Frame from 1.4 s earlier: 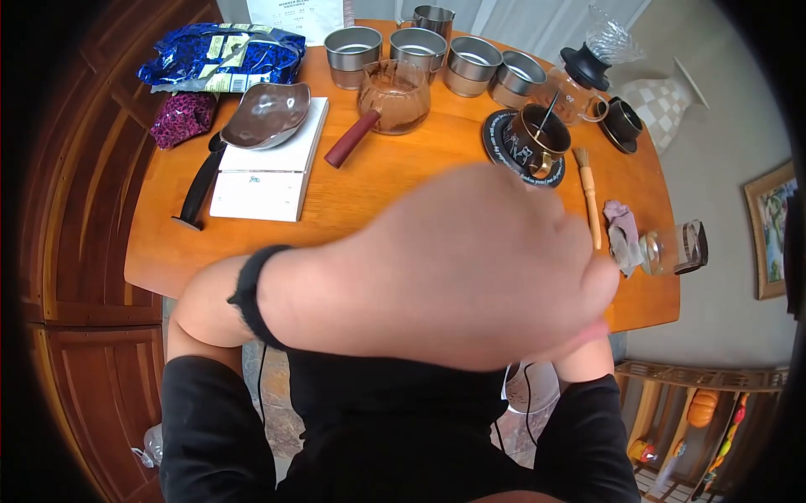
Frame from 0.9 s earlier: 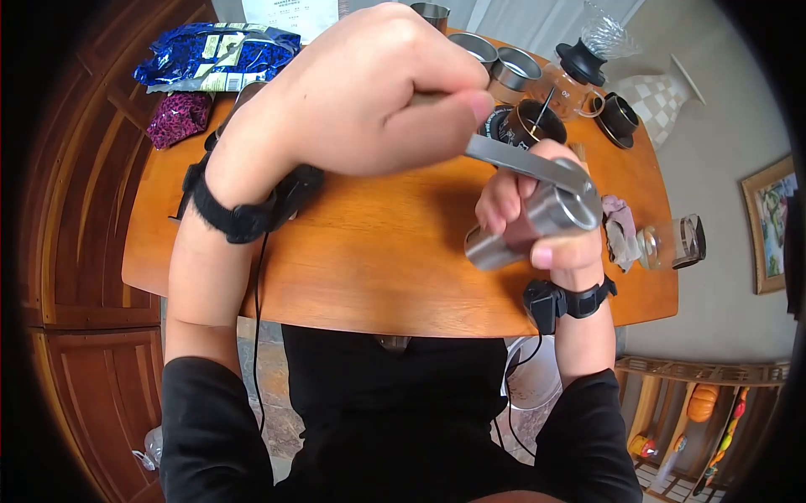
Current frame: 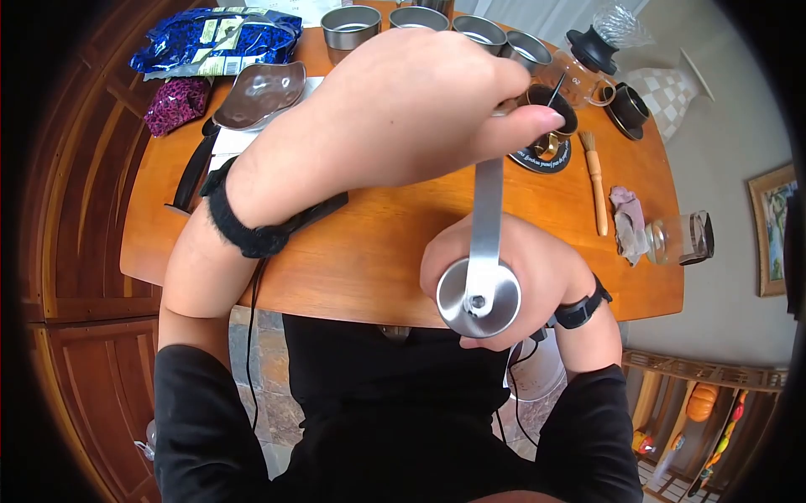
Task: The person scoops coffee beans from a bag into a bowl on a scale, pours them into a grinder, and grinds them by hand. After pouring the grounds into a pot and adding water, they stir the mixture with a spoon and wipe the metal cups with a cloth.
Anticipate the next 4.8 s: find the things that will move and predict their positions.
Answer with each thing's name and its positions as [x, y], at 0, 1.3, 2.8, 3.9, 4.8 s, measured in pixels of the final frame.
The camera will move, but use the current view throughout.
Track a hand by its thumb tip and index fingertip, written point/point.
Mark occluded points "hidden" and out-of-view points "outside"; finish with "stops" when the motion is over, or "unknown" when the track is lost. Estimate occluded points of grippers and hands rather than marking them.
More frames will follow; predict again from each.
stainless steel hand coffee grinder: [479, 296] [534, 211] [451, 272] [458, 278] [549, 200]
left hand: [529, 124]/[472, 103] [471, 82]/[417, 97] [551, 114]/[493, 100] [521, 104]/[468, 96] [460, 61]/[384, 57]
right hand: [466, 340]/[448, 303] [557, 228]/[531, 147] [453, 280]/[445, 261] [451, 298]/[445, 271] [535, 214]/[528, 164]

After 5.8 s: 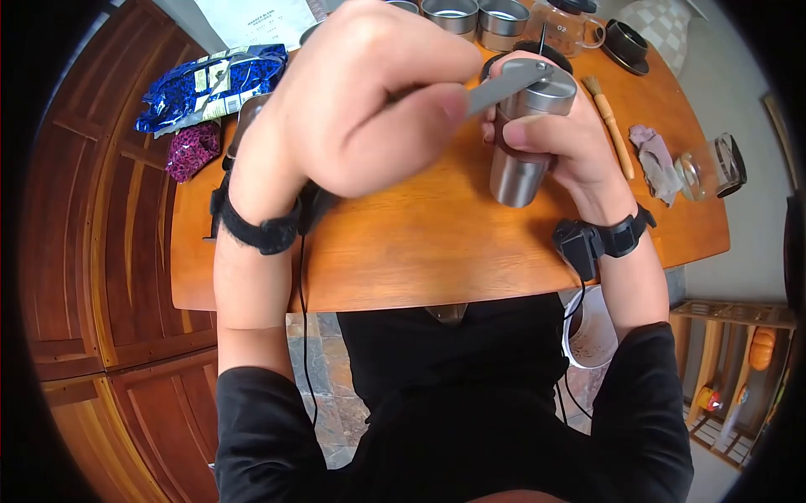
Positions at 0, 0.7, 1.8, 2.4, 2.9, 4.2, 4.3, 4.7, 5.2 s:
stainless steel hand coffee grinder: [529, 135] hidden [454, 240] [508, 134] [474, 165] [463, 177] [467, 176] [454, 183] [462, 186]
left hand: [472, 121]/[406, 96] [555, 108]/[492, 101] [501, 56]/[453, 74] [494, 199]/[446, 189] [347, 138]/[310, 147] [420, 288]/[372, 276] [378, 250]/[337, 241] [441, 55]/[390, 70] [555, 304]/[520, 260]
right hand: [505, 134]/[500, 92] [443, 212]/[454, 195] [464, 254]/[458, 233] [472, 156]/[466, 116] [450, 209]/[432, 154] [441, 218]/[428, 177] [448, 221]/[432, 177] [446, 238]/[430, 193] [439, 235]/[421, 178]

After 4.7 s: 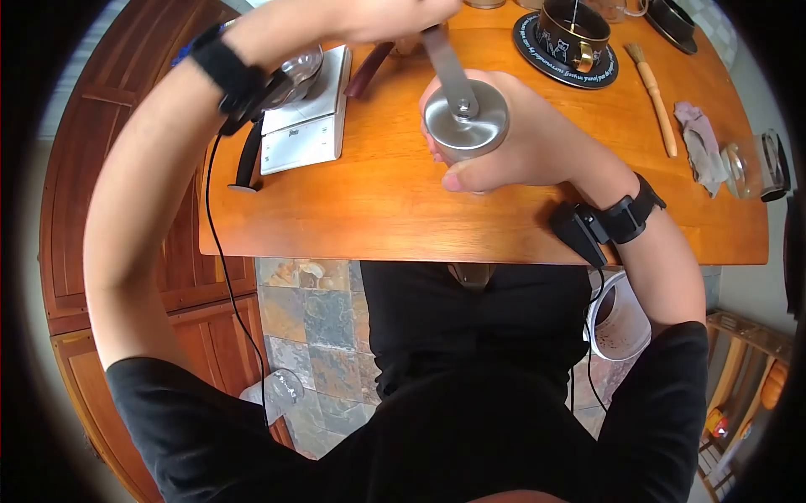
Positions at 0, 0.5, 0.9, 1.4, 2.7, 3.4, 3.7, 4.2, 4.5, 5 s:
stainless steel hand coffee grinder: [467, 130] [473, 132] [478, 134] hidden [466, 148] [484, 136] [477, 140] [473, 153] [478, 133] [473, 147]
left hand: [453, 0]/[403, 17] [561, 271]/[524, 212] [344, 174]/[310, 157] unknown
right hand: [454, 187]/[439, 137] [445, 182]/[430, 122] [464, 195]/[440, 139] unknown

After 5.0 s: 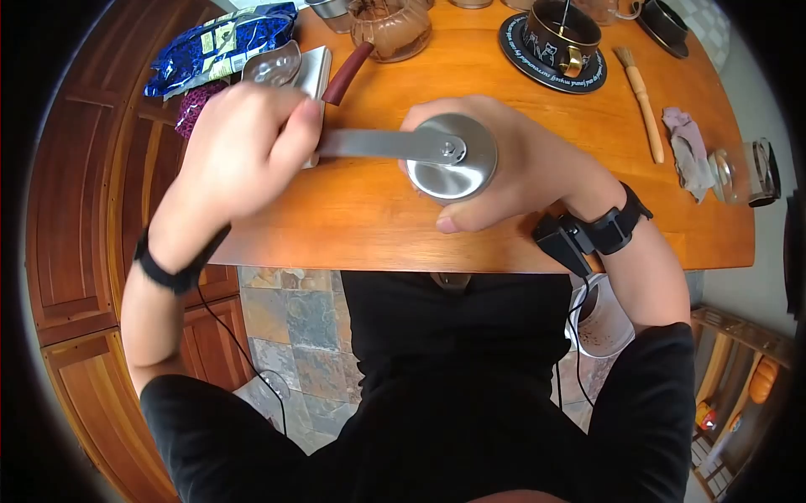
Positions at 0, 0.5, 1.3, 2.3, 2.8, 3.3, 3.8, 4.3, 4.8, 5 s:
stainless steel hand coffee grinder: [452, 161] [437, 180] [438, 178] [463, 149] [448, 169] [439, 208] [486, 138] [446, 182] [460, 118] [465, 121]
left hand: [317, 108]/[289, 137] [570, 97]/[535, 69] [328, 92]/[293, 119] [436, 318]/[380, 304] [353, 69]/[318, 98] [587, 150]/[548, 122] [392, 232]/[344, 232] [452, 17]/[395, 34] [545, 259]/[533, 231] [437, 261]/[399, 248]
right hand: [449, 225]/[422, 169] [437, 230]/[420, 176] [444, 249]/[407, 184] [452, 209]/[428, 162] [445, 232]/[421, 178] [449, 242]/[420, 181] [476, 197]/[449, 142] [441, 255]/[406, 194] [445, 178]/[430, 125] [442, 172]/[422, 118]

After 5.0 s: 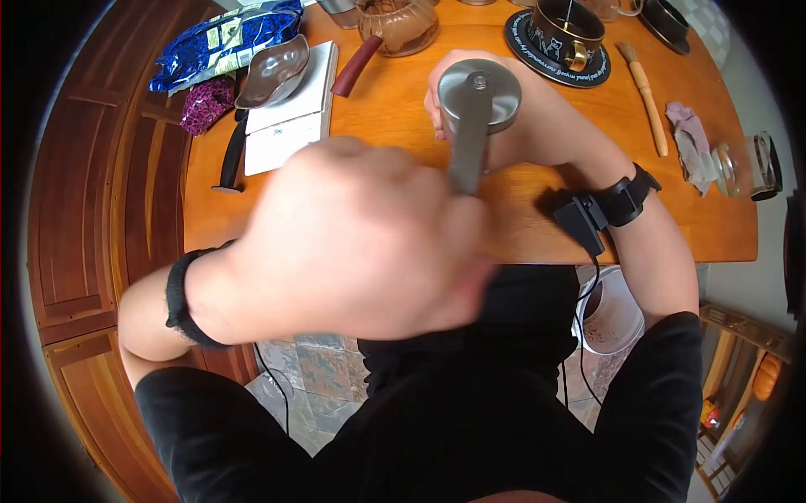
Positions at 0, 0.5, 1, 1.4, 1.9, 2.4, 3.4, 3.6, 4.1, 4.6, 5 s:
stainless steel hand coffee grinder: [479, 108] [477, 118] [474, 123] [479, 108] [478, 122] [470, 133] [470, 123] [479, 125] [468, 140] [478, 130] [483, 128]
left hand: [454, 244]/[416, 230] [392, 7]/[346, 35] [606, 62]/[553, 37] [534, 275]/[514, 247] [337, 99]/[303, 122] [534, 2]/[476, 5] [542, 271]/[519, 258] [427, 269]/[389, 254] [420, 11]/[375, 32] [557, 230]/[556, 218] [365, 211]/[327, 208]
right hand: [454, 160]/[435, 107] [456, 168]/[435, 109] [462, 182]/[441, 128] [451, 167]/[446, 116] [463, 176]/[437, 117] [461, 197]/[437, 139] [455, 180]/[435, 133] [459, 176]/[437, 127] [462, 206]/[434, 150] [466, 187]/[445, 135] [469, 184]/[452, 134]

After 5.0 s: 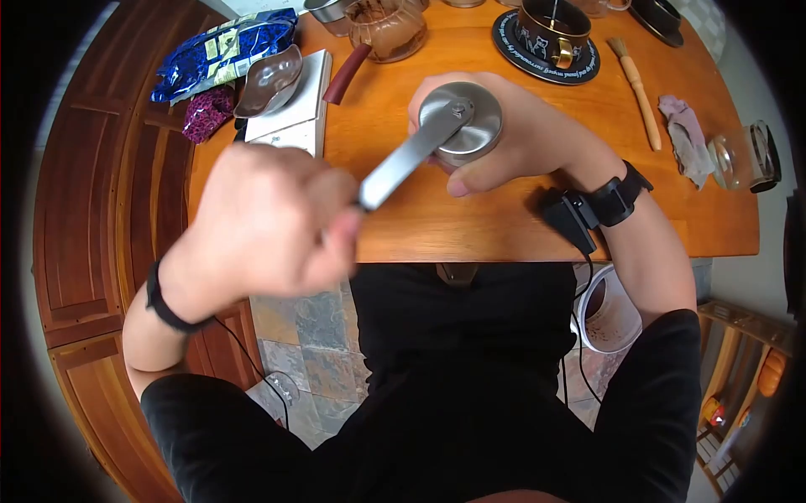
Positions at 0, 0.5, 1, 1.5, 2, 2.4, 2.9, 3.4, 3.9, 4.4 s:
stainless steel hand coffee grinder: [461, 130] [442, 142] [460, 111] [462, 127] [457, 116] [452, 107] [459, 131] [475, 123] [494, 115] [453, 156]
left hand: [350, 212]/[316, 210] [517, 24]/[470, 16] [432, 266]/[386, 241] [383, 19]/[350, 45] [584, 153]/[572, 130] [501, 279]/[461, 254] [359, 50]/[321, 71] [586, 190]/[558, 152] [391, 188]/[347, 162] [503, 20]/[449, 24]
right hand: [451, 183]/[433, 137] [441, 198]/[413, 151] [453, 170]/[430, 122] [451, 192]/[429, 138] [446, 193]/[427, 151] [443, 160]/[416, 115] [459, 189]/[431, 138] [445, 187]/[405, 124] [478, 164]/[458, 122] [461, 224]/[428, 175]

